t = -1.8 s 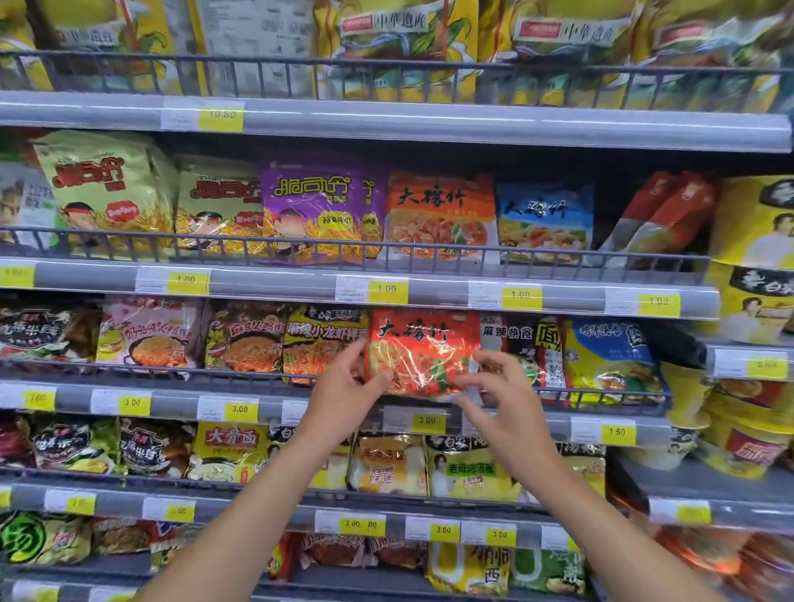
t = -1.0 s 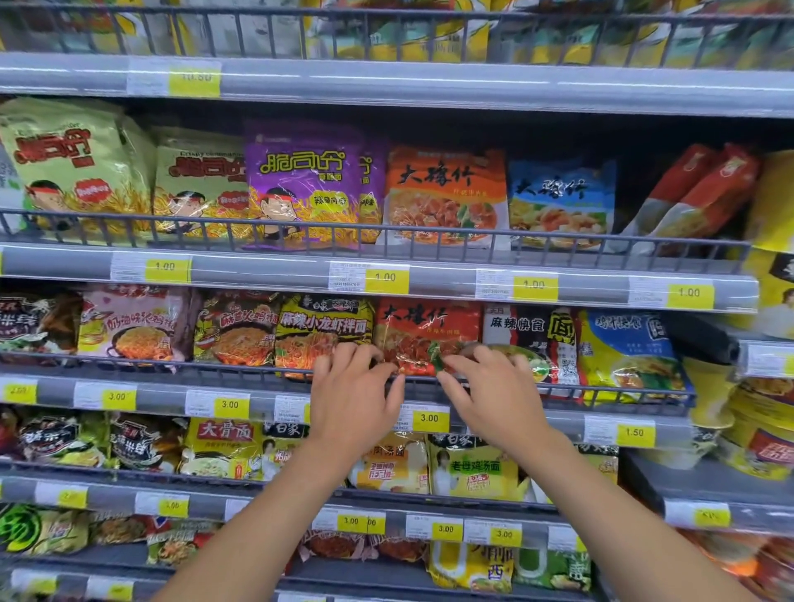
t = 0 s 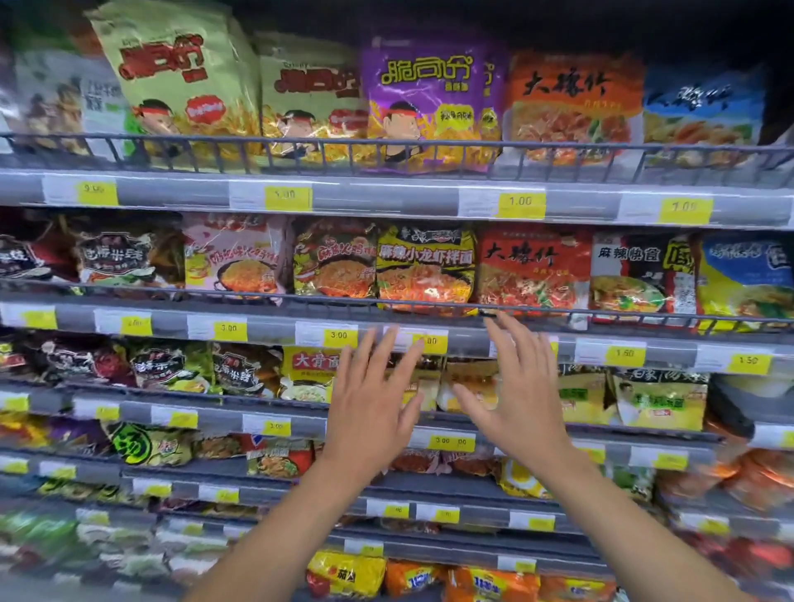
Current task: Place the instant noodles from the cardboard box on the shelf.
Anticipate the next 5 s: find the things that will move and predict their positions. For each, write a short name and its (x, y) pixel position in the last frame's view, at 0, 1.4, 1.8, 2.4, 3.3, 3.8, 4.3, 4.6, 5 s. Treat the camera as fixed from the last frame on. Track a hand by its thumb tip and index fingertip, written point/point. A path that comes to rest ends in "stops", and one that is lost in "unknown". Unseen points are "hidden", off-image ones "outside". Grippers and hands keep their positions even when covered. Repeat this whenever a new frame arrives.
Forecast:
blue instant noodle packet: hidden outside outside outside outside (349, 539) (357, 356) (441, 286) (623, 248)
blue instant noodle packet: hidden hidden hidden outside outside (349, 547) (337, 412) (320, 212) (545, 189)
left hand: (418, 390)/(413, 340) outside outside outside outside (323, 570)/(327, 544) (306, 362)/(297, 372) (406, 302)/(393, 266) (602, 225)/(529, 213)
right hand: (456, 381)/(486, 322) outside outside outside outside (393, 554)/(386, 546) (420, 363)/(416, 364) (517, 289)/(514, 299) (700, 254)/(674, 279)

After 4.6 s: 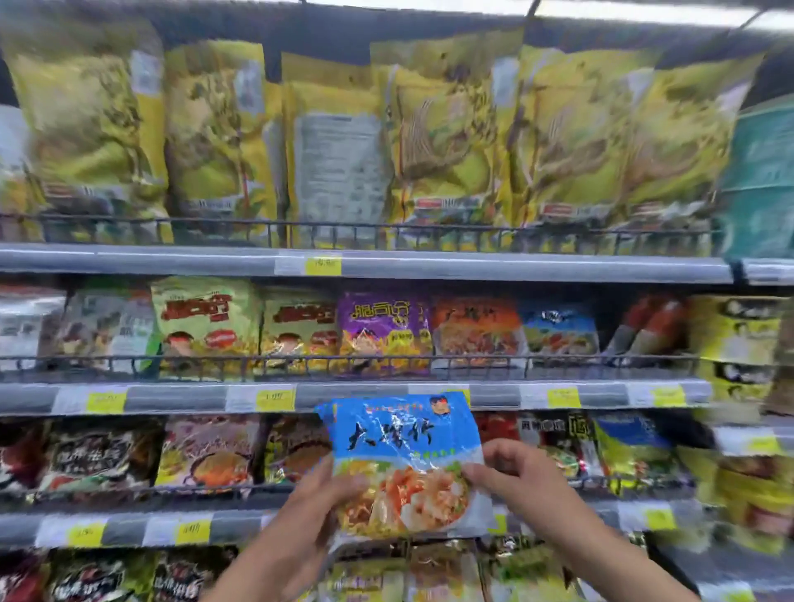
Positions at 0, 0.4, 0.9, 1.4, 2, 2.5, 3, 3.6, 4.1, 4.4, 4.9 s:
blue instant noodle packet: (408, 465) (528, 428) (600, 324) (579, 322) (603, 314) hidden hidden hidden hidden hidden hidden
blue instant noodle packet: (326, 422) (428, 408) (503, 440) (519, 438) (545, 380) (584, 318) (570, 320) (569, 326) (577, 329) stops
left hand: (385, 485)/(369, 449) (504, 423)/(463, 405) (515, 438)/(502, 419) (528, 424)/(500, 402) (554, 407)/(549, 382) (578, 325)/(559, 290) (586, 332)/(563, 362) (577, 353)/(553, 332) (474, 386)/(464, 342) (385, 458)/(378, 406) outside
right hand: (463, 465)/(463, 473) (577, 429)/(568, 447) (639, 332)/(637, 335) (620, 320)/(619, 324) (630, 344)/(627, 326) (613, 345)/(619, 322) (610, 336)/(599, 345) (604, 347)/(600, 335) (507, 380)/(521, 333) (414, 451)/(441, 387) outside

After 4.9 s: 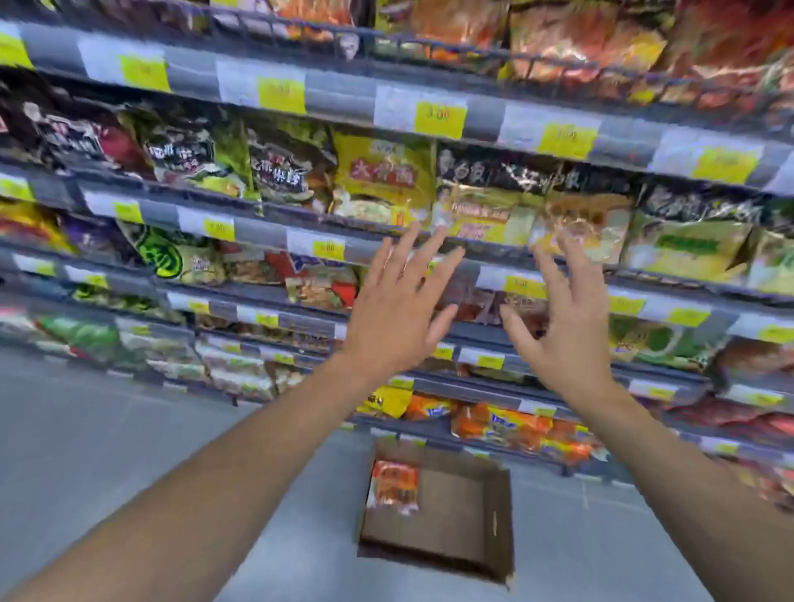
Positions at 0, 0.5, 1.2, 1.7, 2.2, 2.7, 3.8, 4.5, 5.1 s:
orange instant noodle packet: (395, 485) (395, 485) (395, 485) (402, 479) (415, 477) (444, 449) (561, 395) hidden outside
orange instant noodle packet: hidden hidden hidden hidden hidden hidden (374, 340) outside outside
left hand: (455, 303)/(454, 247) (397, 482)/(401, 457) (390, 500)/(385, 488) (389, 492)/(387, 490) (391, 494)/(392, 495) (418, 463)/(411, 471) (384, 363)/(372, 339) outside outside
right hand: (506, 302)/(538, 248) (460, 480)/(465, 442) (416, 503)/(425, 505) (404, 492)/(404, 498) (419, 494)/(419, 494) (445, 472)/(444, 469) (584, 402)/(635, 448) outside outside

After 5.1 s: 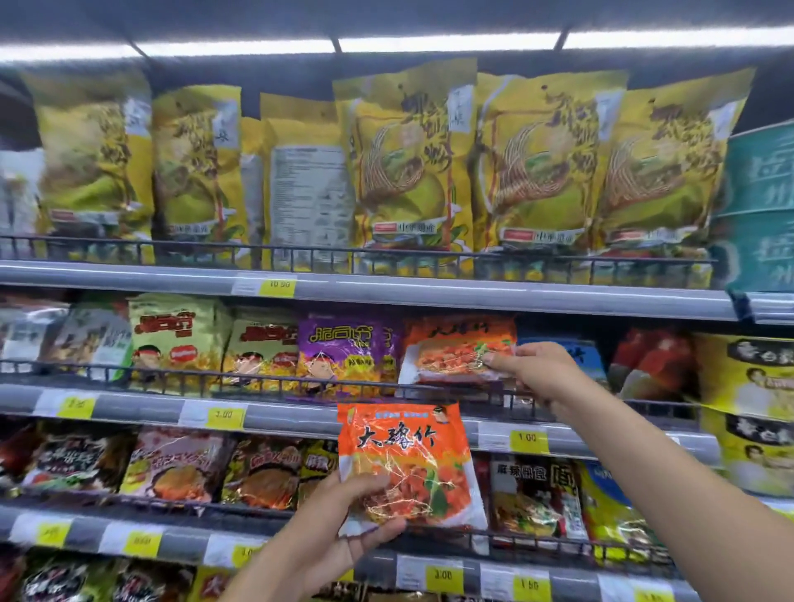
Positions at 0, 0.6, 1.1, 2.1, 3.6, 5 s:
orange instant noodle packet: (458, 351) (442, 350) hidden hidden hidden hidden
orange instant noodle packet: (408, 467) (410, 429) (432, 376) (442, 350) (442, 360) (448, 361)
left hand: (400, 488)/(384, 466) (398, 453)/(384, 431) (423, 386)/(411, 386) (404, 364)/(397, 363) (418, 369)/(386, 385) (311, 482)/(308, 453)
right hand: (480, 356)/(496, 369) (475, 361)/(501, 357) (471, 425)/(463, 411) (473, 375)/(471, 382) (562, 389)/(587, 391) (519, 411)/(525, 379)

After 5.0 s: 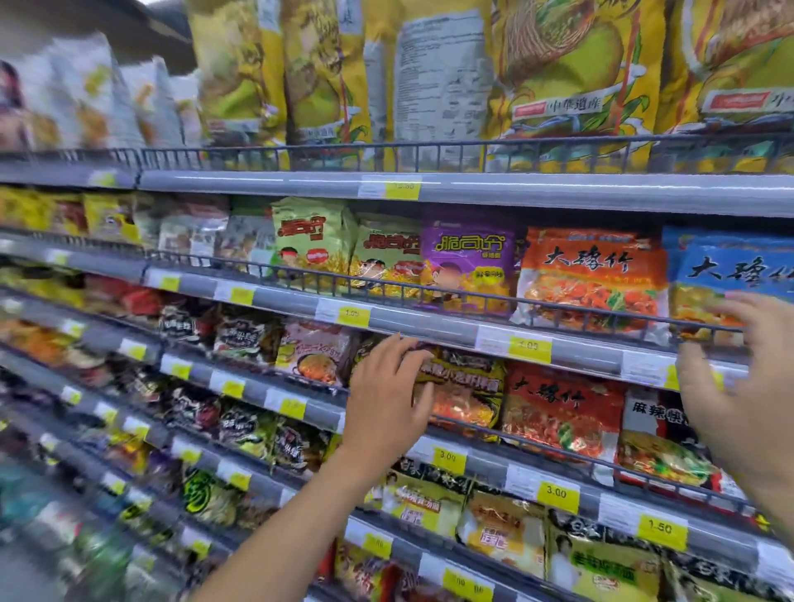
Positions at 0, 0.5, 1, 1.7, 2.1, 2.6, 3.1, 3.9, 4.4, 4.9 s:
left hand: (430, 383)/(427, 356) (316, 385)/(312, 362) (295, 365)/(277, 351) (299, 364)/(286, 351) (292, 363)/(278, 356) (295, 363)/(278, 360) (282, 368)/(273, 338) (423, 394)/(413, 361) (442, 390)/(414, 391) (437, 383)/(404, 380)
right hand: (696, 340)/(711, 303) (409, 410)/(408, 373) (376, 376)/(397, 389) (375, 378)/(405, 356) (396, 380)/(429, 355) (397, 380)/(418, 361) (384, 379)/(402, 373) (549, 428)/(591, 440) (565, 436)/(598, 448) (558, 431)/(589, 437)

